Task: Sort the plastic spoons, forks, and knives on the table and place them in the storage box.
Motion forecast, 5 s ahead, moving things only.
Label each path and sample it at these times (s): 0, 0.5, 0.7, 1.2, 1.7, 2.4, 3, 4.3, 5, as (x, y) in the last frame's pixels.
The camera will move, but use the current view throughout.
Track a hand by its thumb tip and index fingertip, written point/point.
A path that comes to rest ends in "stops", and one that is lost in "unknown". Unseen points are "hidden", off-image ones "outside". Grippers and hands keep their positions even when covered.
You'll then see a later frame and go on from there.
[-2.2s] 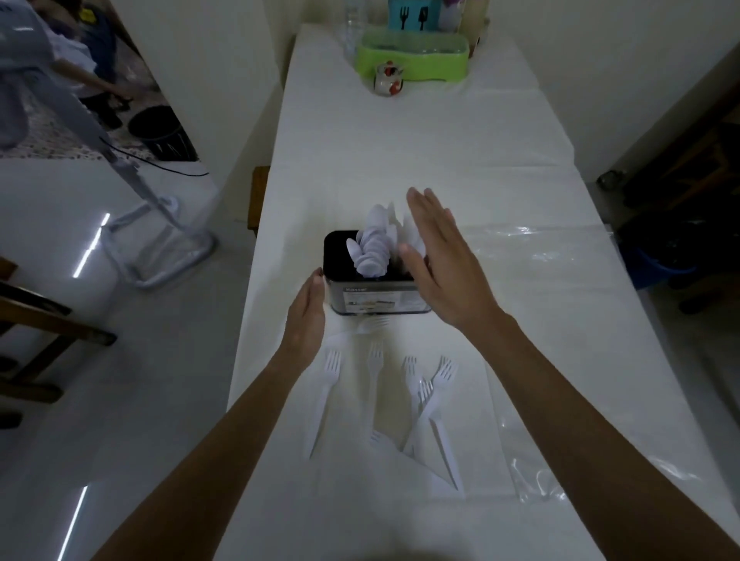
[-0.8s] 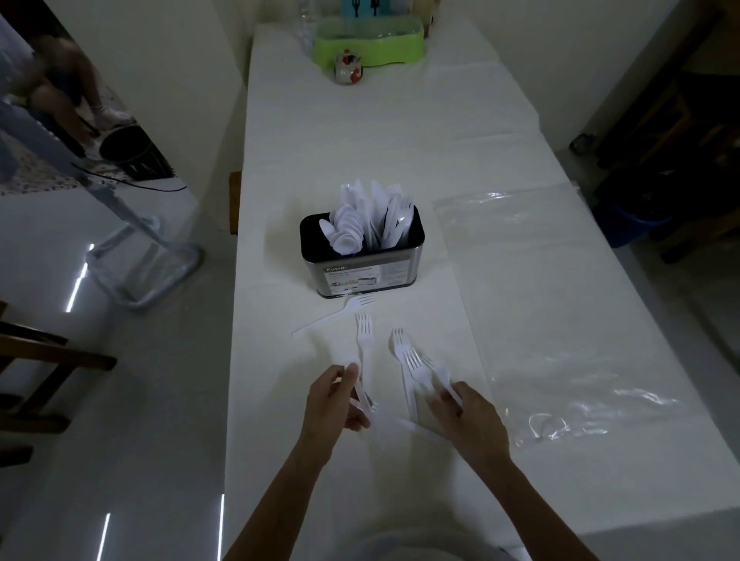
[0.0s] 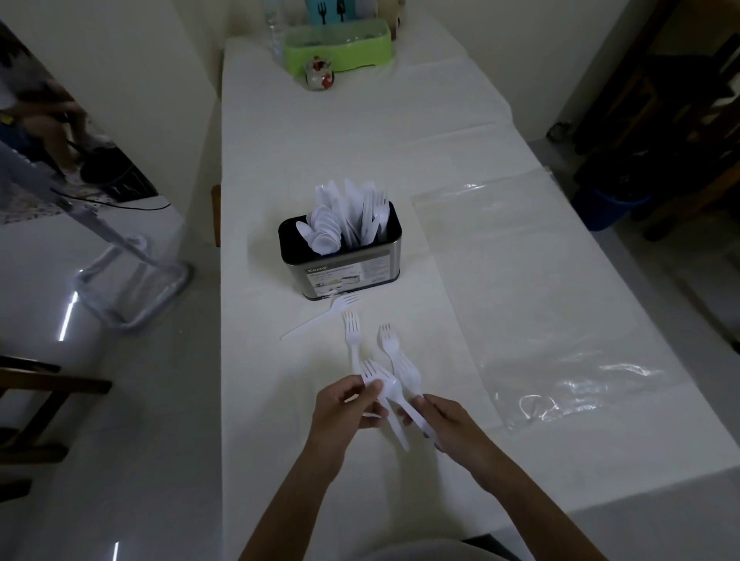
white plastic fork: (387, 407) (402, 421) (410, 419) (402, 350) (420, 338) (407, 363) (402, 389) (437, 357) (418, 392)
white plastic fork: (414, 391) (406, 415) (413, 415) (402, 350) (420, 337) (407, 362) (402, 389) (439, 356) (418, 392)
white plastic fork: (410, 407) (406, 421) (412, 419) (400, 355) (418, 343) (407, 363) (402, 389) (430, 358) (418, 393)
white plastic fork: (397, 363) (397, 363) (397, 363) (391, 359) (404, 350) (403, 367) (402, 389) (428, 361) (418, 393)
white plastic fork: (355, 352) (355, 352) (355, 352) (354, 354) (372, 358) (391, 373) (402, 389) (428, 361) (418, 393)
white plastic fork: (393, 418) (393, 418) (393, 418) (393, 418) (393, 418) (393, 418) (393, 418) (412, 371) (417, 392)
white plastic fork: (320, 317) (320, 317) (320, 317) (320, 317) (320, 317) (320, 317) (320, 317) (387, 380) (411, 394)
left hand: (378, 386)/(385, 390) (390, 388)/(383, 397) (386, 378)/(383, 381) (360, 325)/(353, 310) (362, 321)/(359, 307) (370, 347)/(371, 351) (385, 361)/(374, 352) (369, 349)/(373, 346) (389, 351)/(384, 346)
right hand: (415, 395)/(400, 422) (406, 416)/(396, 445) (403, 419)/(398, 439) (389, 364)/(407, 357) (404, 352)/(408, 367) (400, 366)/(380, 388) (383, 403)/(394, 422) (410, 368)/(419, 391) (403, 385)/(385, 402)

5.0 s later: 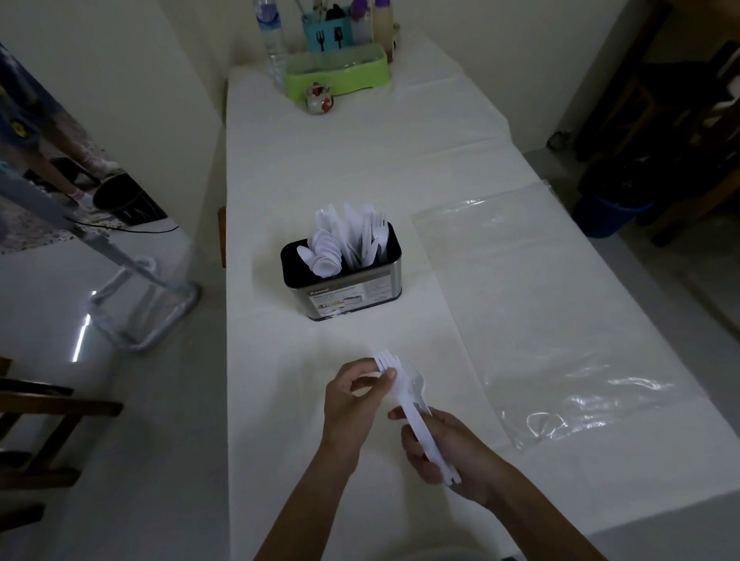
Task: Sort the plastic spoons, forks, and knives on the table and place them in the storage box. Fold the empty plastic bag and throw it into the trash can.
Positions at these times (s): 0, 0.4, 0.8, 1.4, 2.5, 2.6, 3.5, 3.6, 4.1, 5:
white plastic fork: (422, 414) (420, 411) (408, 406) (390, 363) hidden hidden hidden hidden hidden hidden
white plastic fork: (422, 414) (420, 411) (408, 406) (390, 363) hidden hidden hidden hidden hidden hidden
white plastic fork: (422, 414) (420, 411) (408, 406) (390, 363) hidden hidden hidden hidden hidden hidden
white plastic fork: (422, 414) (420, 411) (408, 406) (390, 363) hidden hidden hidden hidden hidden hidden
white plastic fork: (422, 414) (420, 411) (408, 406) (390, 363) hidden hidden hidden hidden hidden hidden
white plastic fork: (421, 414) (419, 411) (408, 405) (391, 363) hidden hidden hidden hidden hidden hidden
white plastic fork: (415, 416) (419, 411) (408, 406) (391, 363) hidden hidden hidden hidden hidden hidden
clear plastic bag: (532, 307) (532, 307) (532, 307) (532, 307) (532, 307) (532, 307) (532, 307) (532, 307) (532, 307) (550, 261)
left hand: (392, 372)/(387, 368) (400, 375)/(384, 344) (404, 364)/(404, 359) (394, 325)/(392, 318) (283, 261)/(289, 250) (284, 261)/(289, 250) (411, 386)/(397, 347) (448, 403)/(435, 359) (506, 333)/(470, 304) (482, 309)/(497, 320)
right hand: (407, 406)/(389, 424) (402, 415)/(425, 440) (392, 412)/(386, 428) (375, 377)/(380, 392) (372, 257)/(387, 251) (375, 254)/(389, 248) (520, 405)/(527, 351) (557, 437)/(561, 380) (610, 418)/(584, 381) (588, 245)/(590, 236)

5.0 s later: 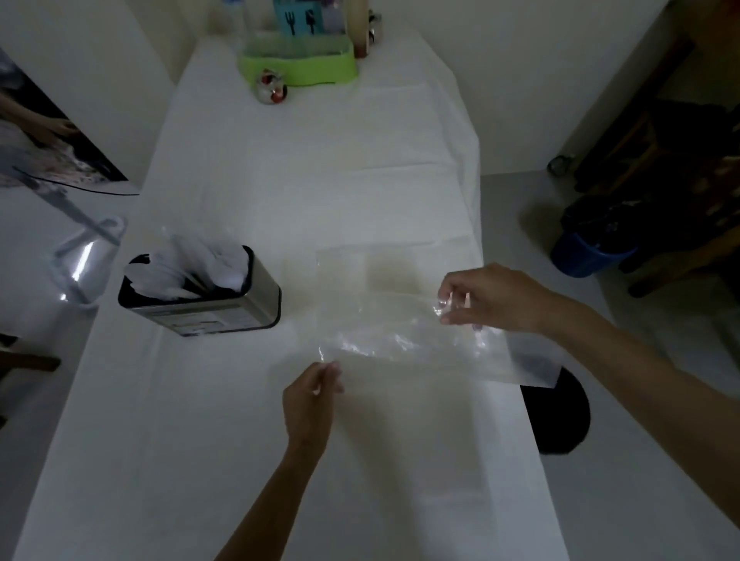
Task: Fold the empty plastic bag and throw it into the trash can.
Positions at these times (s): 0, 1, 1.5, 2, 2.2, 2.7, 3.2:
clear plastic bag: (416, 324) (403, 327) (436, 344) (588, 377) (652, 395) (595, 436) (549, 432)
left hand: (333, 362)/(343, 378) (328, 338)/(286, 337) (408, 351)/(398, 350) (558, 365)/(543, 364) (619, 385)/(618, 378) (560, 430)/(541, 409) (527, 434)/(516, 427)
right hand: (438, 321)/(446, 310) (415, 269)/(415, 272) (503, 326)/(503, 335) (663, 390)/(661, 393) (732, 401)/(733, 407) (655, 434)/(643, 418) (587, 436)/(584, 436)

